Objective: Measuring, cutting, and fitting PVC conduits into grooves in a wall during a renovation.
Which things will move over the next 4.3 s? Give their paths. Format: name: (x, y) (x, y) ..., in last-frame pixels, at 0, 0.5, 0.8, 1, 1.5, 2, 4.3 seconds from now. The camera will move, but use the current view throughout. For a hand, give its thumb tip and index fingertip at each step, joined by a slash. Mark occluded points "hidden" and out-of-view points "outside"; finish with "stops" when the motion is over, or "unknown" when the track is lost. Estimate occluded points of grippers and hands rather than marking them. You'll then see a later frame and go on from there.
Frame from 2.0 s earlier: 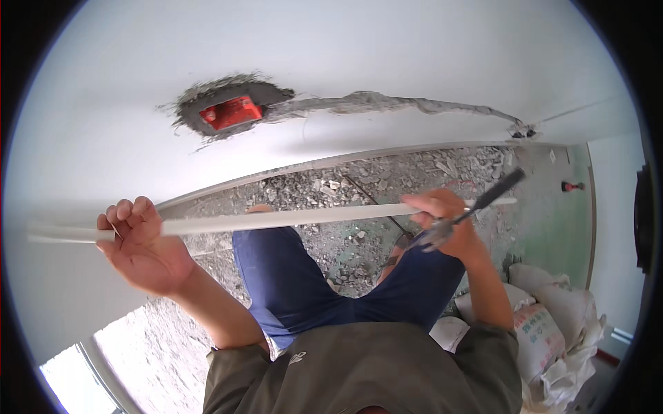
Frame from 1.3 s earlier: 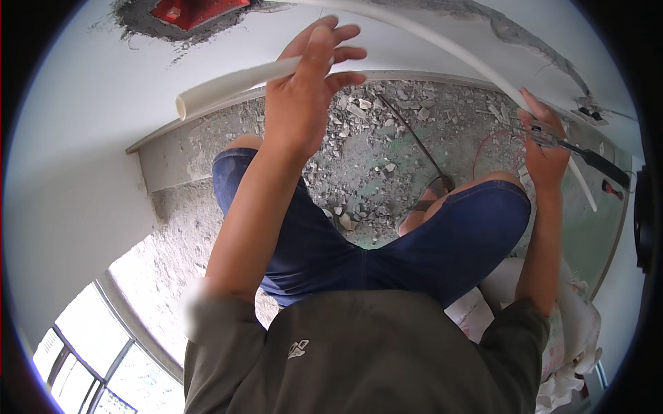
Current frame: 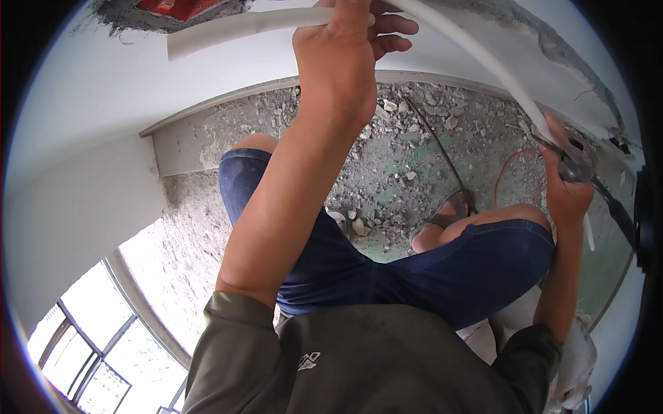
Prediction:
long white PVC conduit: (479, 54) (471, 69) (470, 63) (468, 57) (480, 59) (462, 67) (48, 245)
black-handled pipe cutter: (585, 176) (584, 191) (594, 176) (597, 178) (596, 211) (586, 188) (400, 192)
left hand: outside outside/(364, 5) outside/(376, 2) outside outside outside/(366, 3) unknown
right hand: (546, 144)/(549, 121) (539, 167)/(542, 143) (542, 162)/(544, 136) (543, 174)/(545, 146) (549, 174)/(555, 145) (534, 169)/(539, 144) (494, 210)/(498, 211)

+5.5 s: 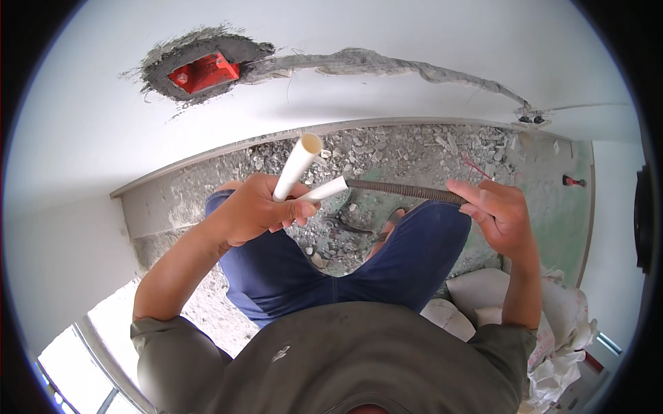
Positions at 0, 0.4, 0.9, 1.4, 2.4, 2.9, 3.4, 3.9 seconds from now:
long white PVC conduit: (300, 202) (302, 247) (266, 270) (264, 276) (305, 315) (283, 341) (271, 348) (264, 299)
short white PVC conduit: (295, 169) (332, 215) (334, 197) (337, 200) (364, 183) (371, 219) (356, 230) (332, 192)
pipe bending spring with red cord: (420, 193) (397, 228) (395, 207) (402, 193) (425, 142) hidden hidden hidden
left hand: (314, 207)/(316, 205) (330, 252)/(324, 259) (339, 240)/(333, 247) (345, 247)/(335, 253) (375, 231)/(387, 246) (375, 275)/(392, 264) (361, 279)/(375, 276) (341, 239)/(358, 240)
right hand: (463, 209)/(456, 183) (412, 232)/(391, 205) (420, 192)/(410, 176) (367, 216)/(346, 189) (363, 163)/(356, 144) (367, 149)/(358, 130) (365, 143)/(371, 126) (373, 177)/(371, 155)

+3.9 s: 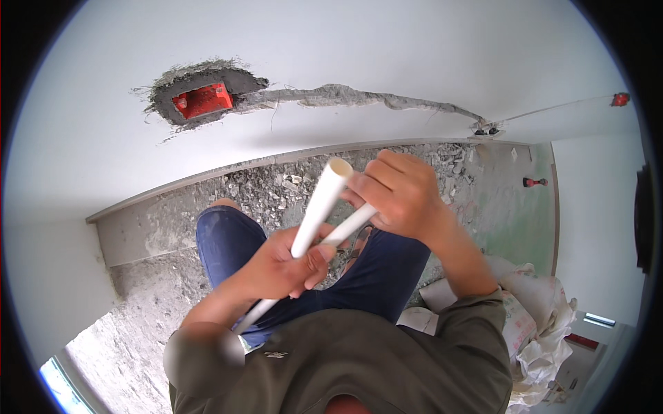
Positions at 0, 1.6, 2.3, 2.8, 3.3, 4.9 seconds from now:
long white PVC conduit: (266, 304) (254, 202) (364, 150) (363, 130) (369, 129) (382, 115)
short white PVC conduit: (319, 207) hidden (195, 160) (249, 124) (318, 126) (301, 131)
right hand: (352, 192)/(351, 174) (378, 189)/(364, 200) (462, 159)/(457, 154) (464, 167)/(461, 164) (458, 174)/(454, 169) (460, 155)/(453, 151)

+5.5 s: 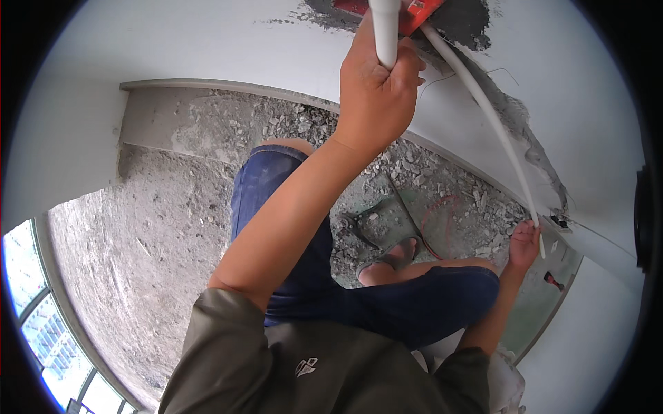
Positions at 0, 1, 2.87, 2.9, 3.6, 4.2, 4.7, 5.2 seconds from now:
long white PVC conduit: (499, 129) (511, 144) (507, 124) (507, 122) (499, 111) (501, 107) (490, 96) (493, 105)
short white PVC conduit: (385, 26) outside outside outside outside outside outside outside
left hand: (407, 44)/(402, 16) (394, 32)/(384, 11) (380, 11)/outside (377, 10)/outside (373, 4)/outside (372, 2)/outside (370, 3)/outside (362, 3)/outside
right hand: (538, 229)/(536, 218) (543, 212)/(536, 205) (555, 198)/(559, 203) (555, 198)/(559, 203) (553, 187)/(558, 197) (553, 183)/(558, 194) stops

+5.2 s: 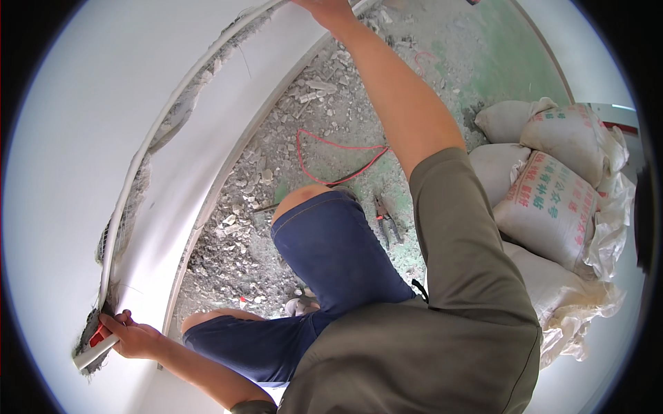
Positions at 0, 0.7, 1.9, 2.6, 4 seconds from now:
long white PVC conduit: (155, 126) (163, 129) (182, 70) (168, 127) (168, 127)
short white PVC conduit: (96, 351) (99, 321) (113, 314) (190, 310) (271, 241)
pipe bending spring with red cord: (331, 184) (331, 184) (331, 184) (331, 184) (341, 166)
left hand: (102, 318)/(103, 317) (110, 309)/(100, 307) (122, 317)/(125, 312) (186, 306)/(177, 300) (278, 250)/(273, 254)
right hand: outside (266, 18)/outside (240, 50)/(250, 16) (338, 185)/(333, 170) (342, 174)/(340, 159)

